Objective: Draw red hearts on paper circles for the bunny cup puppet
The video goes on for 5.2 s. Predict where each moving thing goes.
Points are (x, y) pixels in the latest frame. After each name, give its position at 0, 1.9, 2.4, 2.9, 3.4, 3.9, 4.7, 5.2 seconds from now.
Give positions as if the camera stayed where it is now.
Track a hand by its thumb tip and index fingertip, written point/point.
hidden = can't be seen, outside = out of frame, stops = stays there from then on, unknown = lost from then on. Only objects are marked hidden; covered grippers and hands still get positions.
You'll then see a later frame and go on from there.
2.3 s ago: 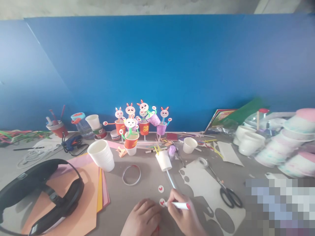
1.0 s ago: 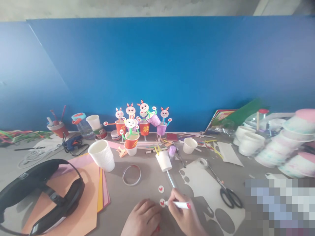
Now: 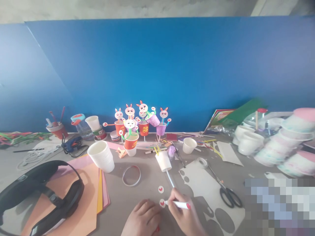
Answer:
white marker with red end: (179, 204) hidden hidden (193, 181) (175, 168) stops
white bunny cup puppet with yellow arms: (163, 161) (163, 161) (163, 161) (163, 161) (164, 160) (154, 172) (146, 180) (145, 174)
red marker cap: (157, 229) hidden hidden (187, 171) (174, 162) stops

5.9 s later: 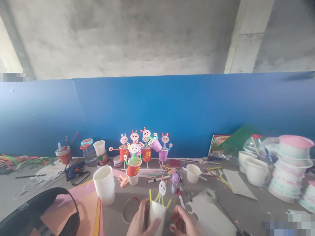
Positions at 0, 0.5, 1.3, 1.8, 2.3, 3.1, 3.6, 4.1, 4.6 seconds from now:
white bunny cup puppet with yellow arms: (157, 216) (156, 215) (154, 212) (153, 211) (156, 213) (166, 207) (163, 202) (164, 210) (163, 206)
paper circle with red heart: (173, 227) (173, 227) (185, 213) hidden hidden hidden hidden hidden hidden
small purple glue bottle: (175, 182) (175, 182) (175, 182) (175, 182) (175, 182) (175, 182) (175, 182) (167, 191) (179, 201)
left hand: (157, 219)/(153, 202) (152, 215)/(147, 201) (151, 211)/(143, 193) (144, 207)/(142, 197) (144, 203)/(146, 207) (156, 213)/(159, 205) (158, 215)/(157, 196) (162, 197)/(165, 183) (147, 195)/(151, 201)
right hand: (174, 229)/(173, 224) (180, 233)/(172, 229) (192, 216)/(185, 219) (194, 218)/(192, 224) (191, 214)/(185, 211) (180, 221)/(176, 220) (178, 192)/(177, 187) (170, 193)/(167, 197) (179, 207)/(180, 210)

